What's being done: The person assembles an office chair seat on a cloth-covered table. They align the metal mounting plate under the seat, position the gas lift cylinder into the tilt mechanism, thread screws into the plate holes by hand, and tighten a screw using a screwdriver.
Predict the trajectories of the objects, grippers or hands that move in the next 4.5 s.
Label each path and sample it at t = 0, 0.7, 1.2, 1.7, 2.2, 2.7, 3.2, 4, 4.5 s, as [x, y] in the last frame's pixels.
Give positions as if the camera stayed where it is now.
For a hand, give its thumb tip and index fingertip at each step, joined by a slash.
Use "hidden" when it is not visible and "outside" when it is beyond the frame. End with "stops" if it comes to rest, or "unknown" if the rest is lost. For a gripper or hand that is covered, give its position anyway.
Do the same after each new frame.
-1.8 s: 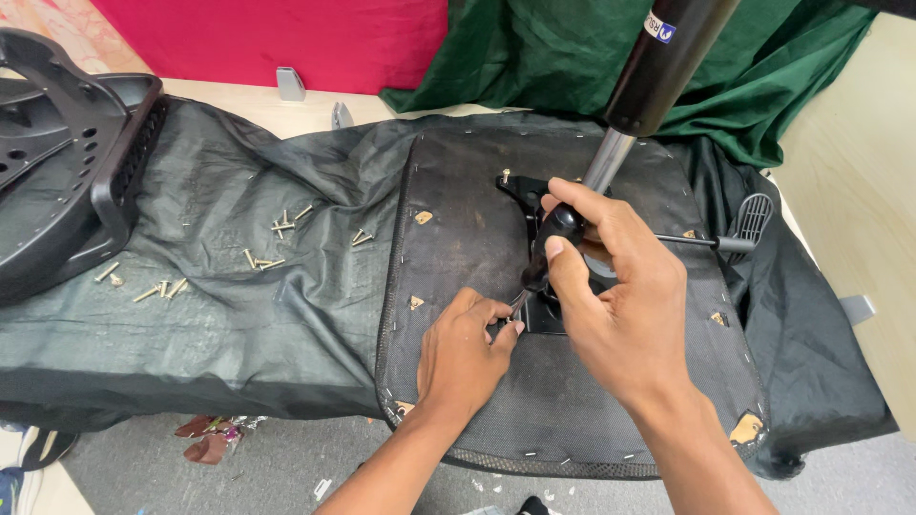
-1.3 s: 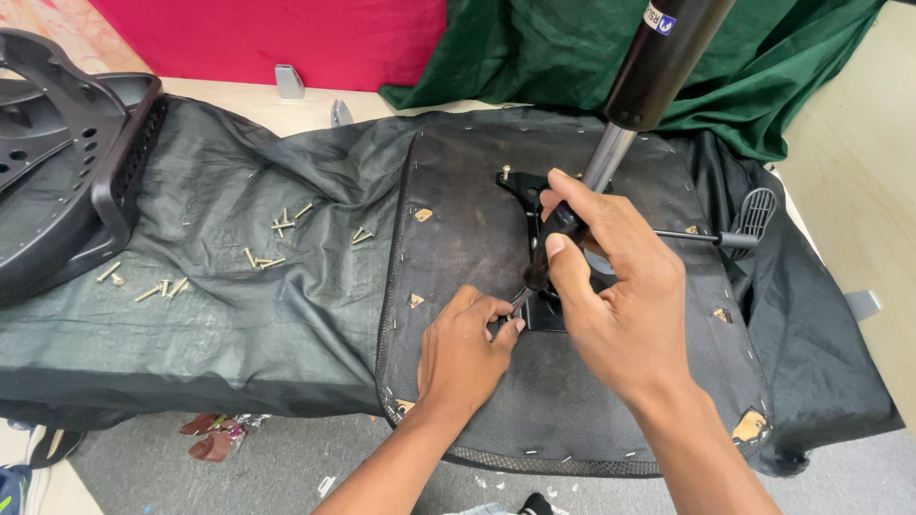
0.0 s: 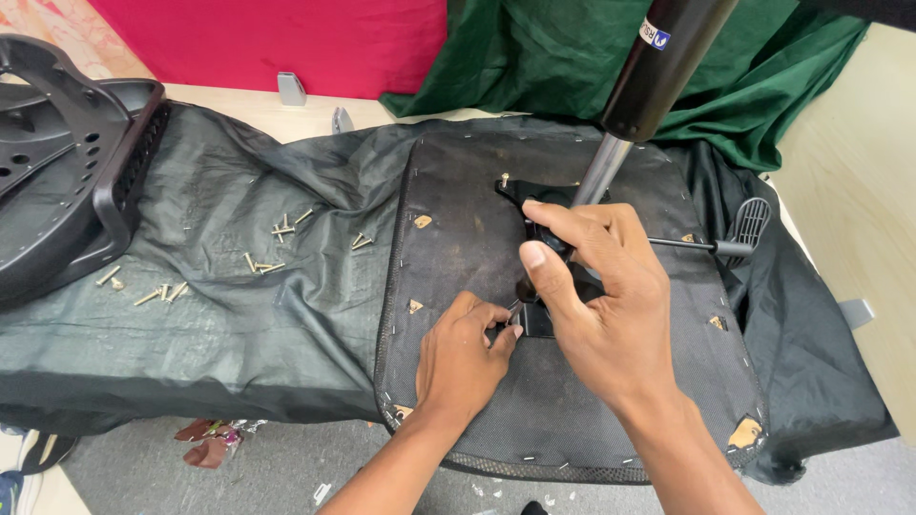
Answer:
right hand: [529, 252]/[534, 206] [555, 253]/[563, 188] [546, 262]/[540, 197] [521, 262]/[512, 195] [518, 272]/[512, 208] [529, 262]/[525, 199] [515, 265]/[523, 206] [539, 275]/[531, 206] [563, 260]/[562, 196]

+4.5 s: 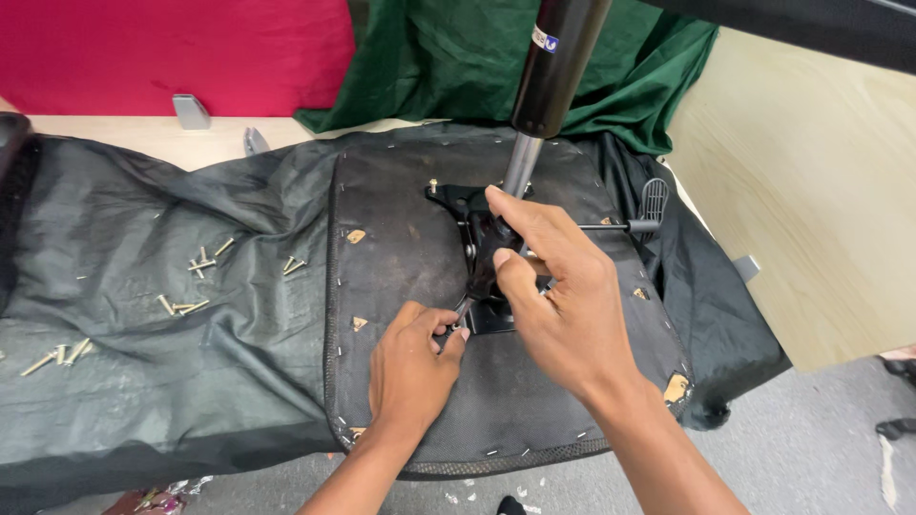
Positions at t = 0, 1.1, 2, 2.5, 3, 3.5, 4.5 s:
right hand: [502, 255]/[494, 195] [464, 253]/[464, 206] [466, 249]/[467, 193] [471, 236]/[479, 183] [467, 242]/[473, 181] [483, 239]/[479, 183] [460, 253]/[470, 197]

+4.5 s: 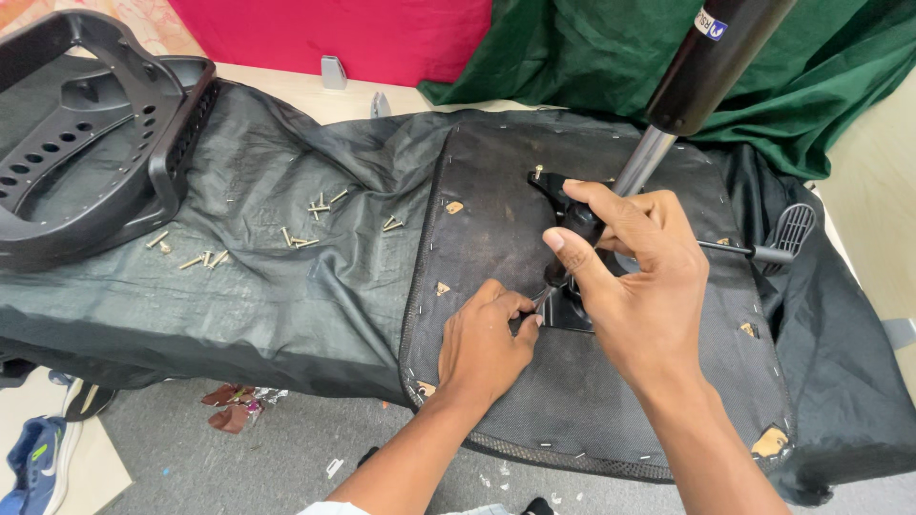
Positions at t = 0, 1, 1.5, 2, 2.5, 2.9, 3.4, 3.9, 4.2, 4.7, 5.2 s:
right hand: [555, 238]/[577, 183] [542, 239]/[562, 185] [561, 236]/[565, 190] [547, 237]/[569, 179] [563, 226]/[574, 176] [551, 232]/[571, 181] [557, 227]/[571, 171] [558, 226]/[569, 170] [576, 231]/[569, 169] [562, 234]/[554, 168] [546, 235]/[549, 174]

